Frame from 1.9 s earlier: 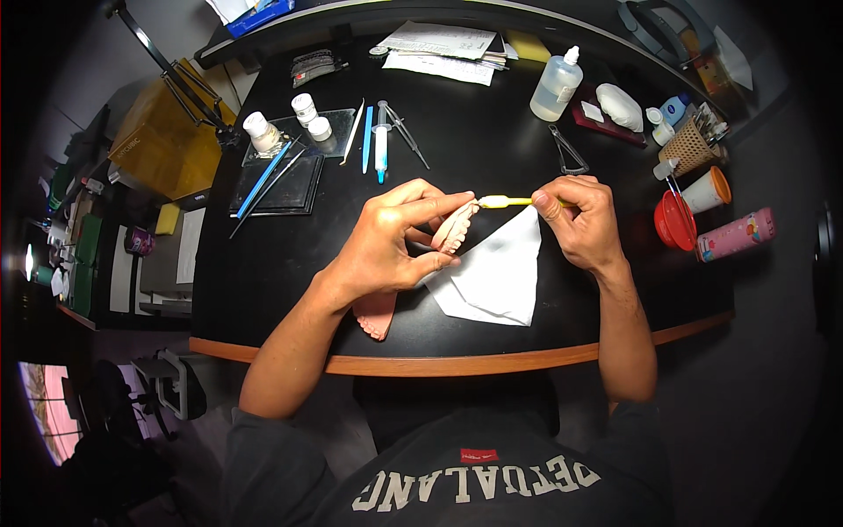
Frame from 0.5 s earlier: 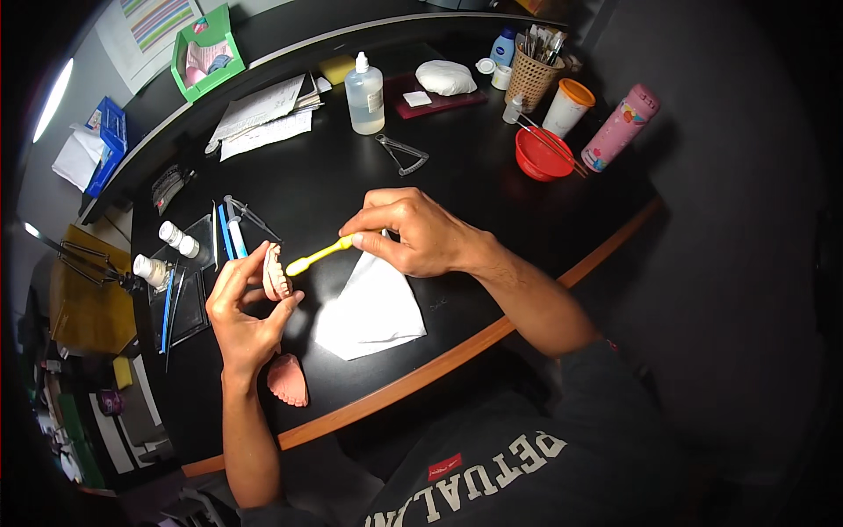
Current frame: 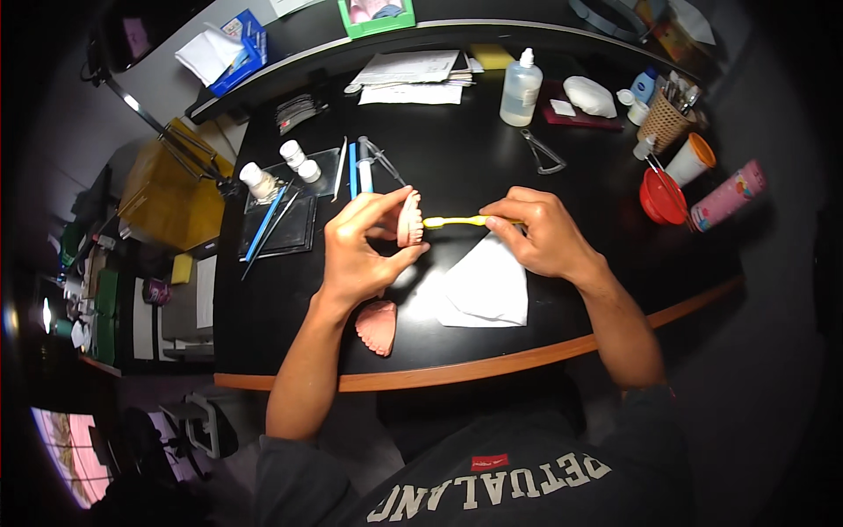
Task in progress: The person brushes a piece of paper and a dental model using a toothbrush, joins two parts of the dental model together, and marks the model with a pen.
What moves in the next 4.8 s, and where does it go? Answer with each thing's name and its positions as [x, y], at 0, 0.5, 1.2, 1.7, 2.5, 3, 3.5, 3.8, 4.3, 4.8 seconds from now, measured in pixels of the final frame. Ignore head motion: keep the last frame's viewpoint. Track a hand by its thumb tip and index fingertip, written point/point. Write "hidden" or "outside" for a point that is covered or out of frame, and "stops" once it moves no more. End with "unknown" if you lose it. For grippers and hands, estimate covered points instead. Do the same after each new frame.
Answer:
yellow toothbrush: [474, 220] [469, 216] [460, 234] [460, 238] [459, 241] [465, 244] [461, 254] [468, 254] [469, 259] [466, 267]
right hand: [492, 221]/[486, 213] [490, 217]/[488, 215] [479, 233]/[478, 233] [478, 237]/[479, 236] [479, 239]/[482, 243] [482, 242]/[483, 242] [475, 253]/[480, 248] [480, 257]/[484, 251] [481, 261]/[486, 254] [471, 262]/[467, 240]

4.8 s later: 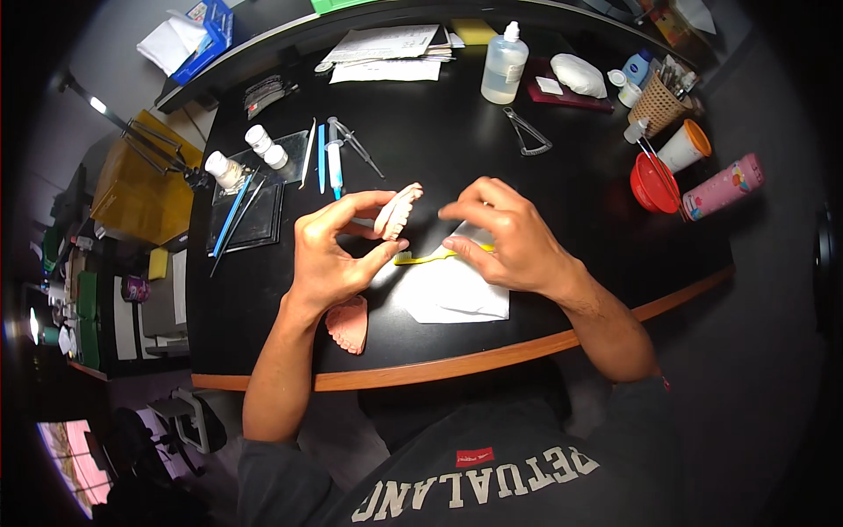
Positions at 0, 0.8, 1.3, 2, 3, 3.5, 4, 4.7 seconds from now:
pale horseshoe-shaped dental model: [398, 212] [429, 238] [427, 236] [422, 237] [384, 212] [382, 207] [382, 204] [396, 209]
left hand: [399, 241]/[393, 187] [415, 259]/[428, 220] [418, 262]/[426, 216] [407, 262]/[421, 214] [364, 227]/[379, 193] [363, 222]/[378, 188] [365, 219]/[378, 185] [382, 222]/[396, 190]
right hand: [451, 251]/[446, 227] [440, 241]/[428, 217] [441, 237]/[427, 214] [434, 239]/[429, 213] unknown

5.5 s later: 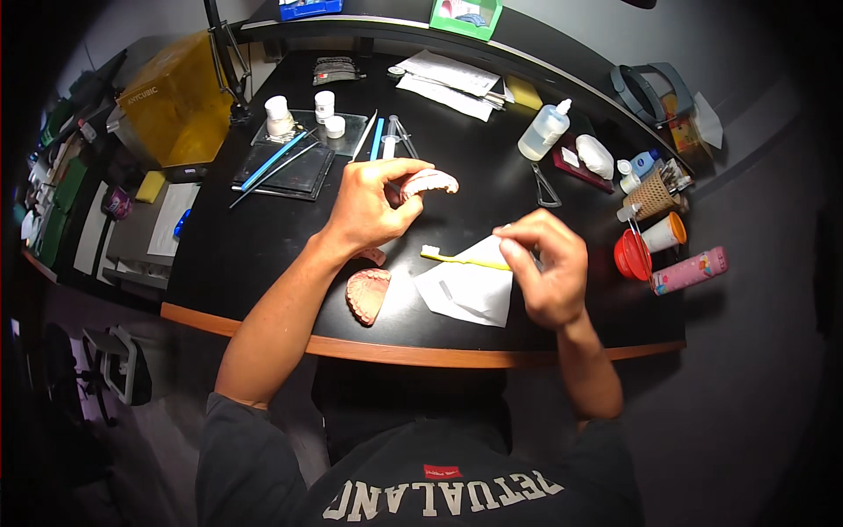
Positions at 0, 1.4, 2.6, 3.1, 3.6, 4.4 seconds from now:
pale horseshoe-shaped dental model: [428, 183] [388, 152] [398, 158] [438, 186] [453, 205] [454, 196]
small pale half-arch dental model: [374, 256] [374, 256] [429, 233] [468, 227] [459, 231] [471, 225]
left hand: [414, 193]/[427, 167] [396, 150]/[393, 133] [385, 163]/[410, 145] [433, 196]/[433, 169] [445, 219]/[445, 188] [430, 202]/[445, 184]
right hand: [503, 244]/[499, 236] [423, 276]/[416, 257] [424, 237]/[434, 244] [459, 227]/[460, 208] [464, 235]/[460, 199] [478, 230]/[478, 195]

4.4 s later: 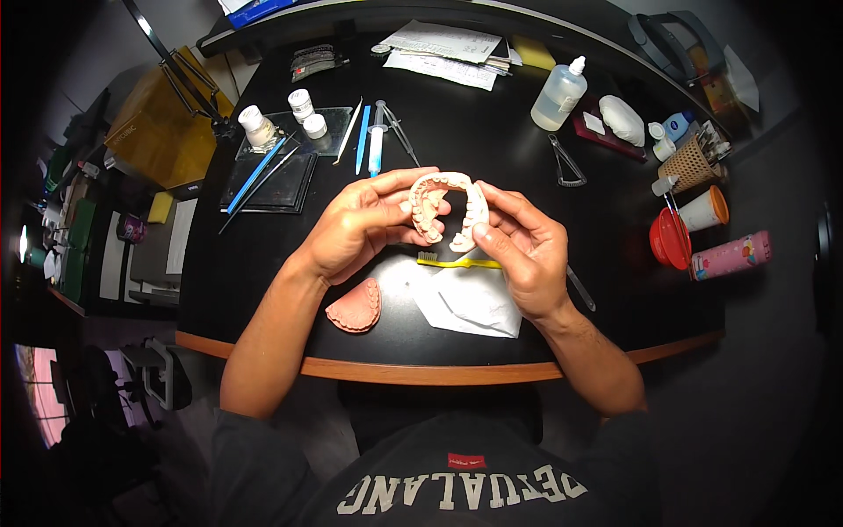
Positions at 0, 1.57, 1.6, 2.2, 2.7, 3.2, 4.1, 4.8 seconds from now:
pale horseshoe-shaped dental model: [432, 202] [378, 248] [380, 247] [388, 252] stops
small pale half-arch dental model: [473, 220] [481, 218] [482, 218] [487, 215] [485, 218] [453, 230] stops
pink upper dental model with palate: [356, 307] [356, 307] [356, 307] [372, 309] [383, 263] [422, 196] [446, 214] [443, 222]
left hand: [413, 204]/[437, 174] [361, 285]/[397, 280] [363, 286]/[398, 282] [362, 284]/[388, 277] [387, 255]/[400, 243] [401, 193]/[398, 172] [442, 253]/[440, 180] [439, 271]/[436, 195]
right hand: [477, 230]/[474, 186] [491, 221]/[480, 188] [491, 221]/[480, 188] [495, 217]/[484, 185] [494, 223]/[481, 189] [455, 242]/[448, 200] [462, 238]/[461, 192] [457, 246]/[459, 198]

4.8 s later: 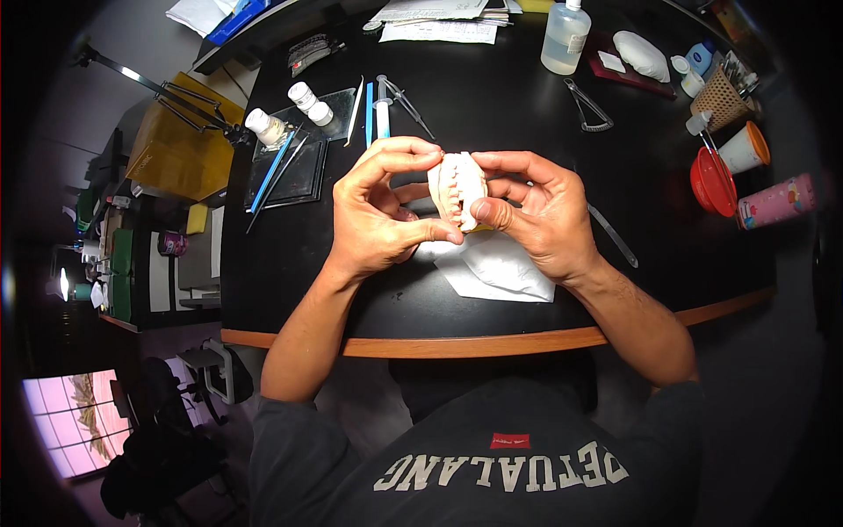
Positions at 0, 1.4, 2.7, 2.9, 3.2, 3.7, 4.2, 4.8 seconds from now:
pink upper dental model with palate: [445, 188] [460, 170] [450, 180] [451, 179] [450, 179] [450, 187] [449, 192] [455, 177]
left hand: [459, 239]/[441, 161] [453, 200]/[455, 142] [460, 227]/[440, 154] [463, 226]/[444, 151] [463, 228]/[440, 152] [463, 241]/[438, 157] [466, 245]/[437, 159] [468, 226]/[454, 158]
right hand: [472, 212]/[470, 160] [467, 216]/[496, 174] [476, 210]/[488, 166] [479, 208]/[490, 166] [480, 208]/[491, 167] [480, 203]/[486, 168] [482, 198]/[484, 170] [481, 206]/[496, 168]

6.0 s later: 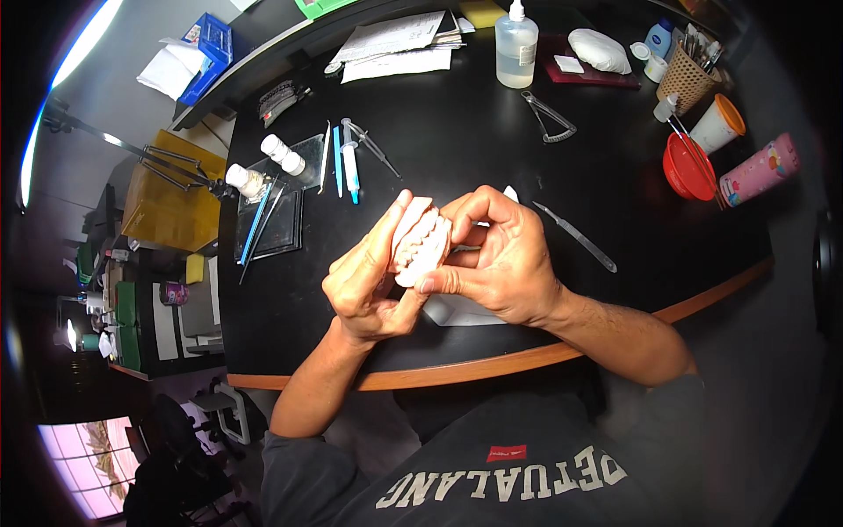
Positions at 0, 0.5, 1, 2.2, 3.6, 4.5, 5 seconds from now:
right hand: [424, 279]/[459, 237] [423, 297]/[459, 248] [426, 279]/[460, 238] [437, 269]/[461, 248] [440, 249]/[464, 231] [440, 253]/[465, 234] [438, 259]/[463, 237]

